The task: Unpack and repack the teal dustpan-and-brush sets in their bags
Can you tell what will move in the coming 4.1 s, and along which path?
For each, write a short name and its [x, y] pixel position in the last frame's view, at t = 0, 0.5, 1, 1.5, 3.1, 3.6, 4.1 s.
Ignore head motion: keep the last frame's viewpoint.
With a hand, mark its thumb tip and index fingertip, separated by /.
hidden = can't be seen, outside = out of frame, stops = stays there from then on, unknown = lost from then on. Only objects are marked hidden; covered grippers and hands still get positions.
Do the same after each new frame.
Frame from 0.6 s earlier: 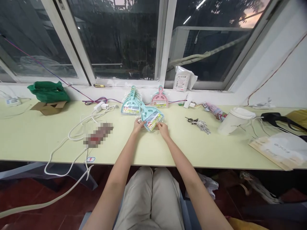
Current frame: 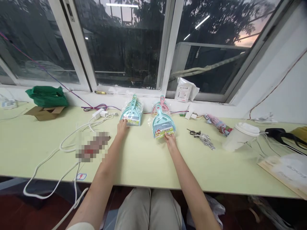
teal dustpan: [163, 125] [161, 124] [161, 124] [160, 125] [163, 132] [148, 135] [147, 134]
teal hand brush: [163, 123] [161, 123] [160, 123] [160, 123] [162, 130] [147, 134] [147, 133]
colorful label card: [164, 132] [162, 130] [162, 129] [163, 130] [167, 136] [164, 137] [186, 134]
clear plastic bag: [163, 127] [161, 126] [161, 126] [160, 126] [104, 115] [106, 116] [106, 116]
teal dustpan: [131, 116] [133, 109] stops
teal hand brush: [131, 115] [133, 108] stops
colorful label card: [132, 122] [136, 114] [136, 114] [133, 115] stops
clear plastic bag: [131, 117] [133, 109] stops
left hand: [128, 127]/[128, 122] [133, 115]/[132, 112] [132, 115]/[133, 111] [146, 121]/[148, 121] [116, 118]/[110, 115] [140, 128]/[141, 131] [139, 129]/[141, 128]
right hand: [164, 132]/[167, 131] [163, 130]/[166, 128] [163, 129]/[166, 127] [163, 130]/[166, 128] [168, 136]/[171, 134] [166, 134]/[168, 137] [172, 129]/[171, 130]

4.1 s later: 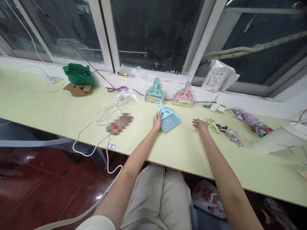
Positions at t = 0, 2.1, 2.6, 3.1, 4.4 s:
teal dustpan: [169, 119] [170, 116] [178, 123] [180, 124] [168, 117]
colorful label card: [213, 125] hidden hidden hidden [203, 123]
left hand: [162, 113]/[163, 112] [163, 108]/[163, 110] [173, 117]/[174, 118] [175, 118]/[179, 121] [164, 115]/[162, 113]

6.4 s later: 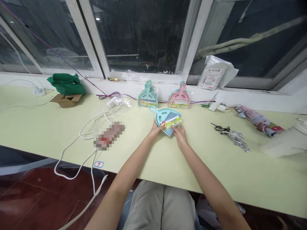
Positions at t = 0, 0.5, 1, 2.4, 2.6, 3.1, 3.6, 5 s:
teal dustpan: [166, 120] [169, 120] [171, 122] [169, 125] [165, 125] [168, 121] [171, 119] [172, 117]
teal hand brush: [166, 118] [168, 119] [169, 120] [168, 124] [164, 124] [167, 119] [171, 116] [172, 115]
clear plastic bag: [122, 103] [122, 103] [122, 103] [140, 113] [148, 114] [149, 113] [170, 117] [173, 119]
left hand: [168, 127]/[162, 118] [169, 128]/[165, 119] [147, 114]/[147, 111] [142, 119]/[144, 113] [149, 121]/[153, 115] [150, 113]/[145, 111] [169, 123]/[166, 118] [166, 123]/[165, 119]

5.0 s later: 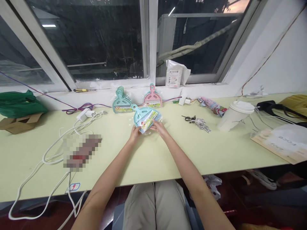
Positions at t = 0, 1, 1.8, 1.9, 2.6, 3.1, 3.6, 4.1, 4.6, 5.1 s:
teal dustpan: [145, 119] [146, 124] [150, 117] [151, 117] [152, 105] [152, 100] stops
teal hand brush: [144, 117] [145, 122] [149, 115] [151, 115] [152, 103] [152, 99] stops
colorful label card: [149, 122] [148, 127] [150, 121] [151, 121] [153, 110] [152, 105] stops
clear plastic bag: [146, 120] [147, 125] [149, 119] [151, 119] [152, 106] [152, 101] stops
teal dustpan: [122, 103] [122, 103] [122, 103] [122, 103] [122, 103] [122, 103] [122, 103] [122, 107] [141, 119] [148, 122]
teal hand brush: [122, 102] [122, 102] [122, 102] [122, 102] [122, 102] [122, 102] [122, 102] [122, 105] [140, 117] [146, 120]
colorful label card: [123, 109] [123, 109] [123, 109] [123, 109] [123, 109] [123, 109] [123, 109] [124, 113] [144, 123] [151, 125]
clear plastic bag: [122, 103] [122, 103] [122, 103] [122, 103] [122, 103] [122, 103] [122, 103] [123, 107] [142, 120] [149, 123]
left hand: [142, 125]/[141, 121] [139, 129]/[141, 127] [145, 131]/[135, 117] [146, 132]/[142, 122] [145, 113]/[144, 108] [146, 106]/[142, 103] [123, 106]/[116, 104] [120, 115]/[118, 112] [137, 123]/[134, 118] [142, 125]/[142, 121]
right hand: [151, 120]/[153, 121] [159, 121]/[158, 123] [158, 124]/[158, 121] [159, 123]/[159, 120] [162, 112]/[163, 109] [158, 105]/[160, 99] [151, 113]/[148, 105] [145, 128]/[140, 124] [148, 127]/[145, 129] [154, 125]/[159, 124]

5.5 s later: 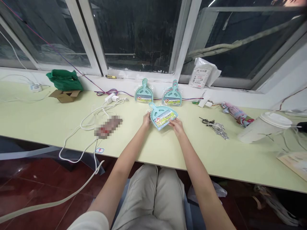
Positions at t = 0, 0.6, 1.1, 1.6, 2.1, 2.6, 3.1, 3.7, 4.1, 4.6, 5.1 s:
teal dustpan: [163, 116] [169, 116] [166, 115] [167, 117] [168, 119] [154, 118] [151, 123] [174, 129] [171, 128] [171, 128] [161, 118]
teal hand brush: [162, 114] [168, 114] [165, 114] [165, 117] [166, 121] [176, 125] [179, 130] [173, 128] [170, 128] [171, 129] [161, 117]
colorful label card: [165, 119] [172, 117] [168, 118] [197, 120] [197, 120] [197, 120] [197, 120] [197, 120] [197, 120] [197, 120] [197, 117]
clear plastic bag: [163, 118] [141, 111] [122, 105] stops
right hand: [168, 120]/[170, 117] [174, 120]/[177, 118] [171, 119]/[171, 118] [186, 118]/[185, 119] [171, 117]/[169, 117] [182, 116]/[180, 119] [176, 125]/[180, 124] [168, 123]/[168, 123] [165, 124]/[165, 123] [167, 122]/[168, 121] [194, 121]/[196, 115]

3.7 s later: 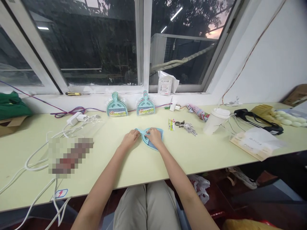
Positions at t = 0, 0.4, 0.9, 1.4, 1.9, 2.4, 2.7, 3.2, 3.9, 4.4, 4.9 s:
teal dustpan: [153, 139] [150, 139] [150, 138] [138, 130] [129, 130] [133, 130] [134, 130] [136, 130] [142, 127] [142, 129] [139, 134]
teal hand brush: [152, 139] [149, 139] [150, 139] [138, 130] [129, 129] [133, 130] [133, 129] [135, 128] [141, 126] [140, 128] [138, 133]
colorful label card: [172, 125] [172, 125] [172, 125] [171, 122] [156, 131] [150, 130] [140, 131] [140, 132] [146, 129] stops
clear plastic bag: [91, 126] [91, 126] [91, 126] [91, 126] [91, 126] [91, 126] [91, 126] [91, 126] [91, 127] [118, 129] [121, 132]
left hand: [139, 136]/[141, 135] [139, 138]/[142, 137] [139, 134]/[141, 129] [135, 131]/[130, 129] [124, 129]/[121, 129] [129, 129]/[127, 128] [134, 130]/[133, 128] [136, 135]/[133, 128] [103, 131]/[100, 124] [114, 131]/[116, 127] [120, 137]/[121, 132]
right hand: [146, 135]/[146, 134] [143, 137]/[143, 135] [145, 134]/[145, 132] [168, 127]/[169, 121] [149, 134]/[146, 132] [151, 131]/[150, 129] [140, 133]/[141, 126] [140, 134]/[146, 125] [145, 132]/[148, 129] [146, 132]/[148, 129] [145, 136]/[145, 132]

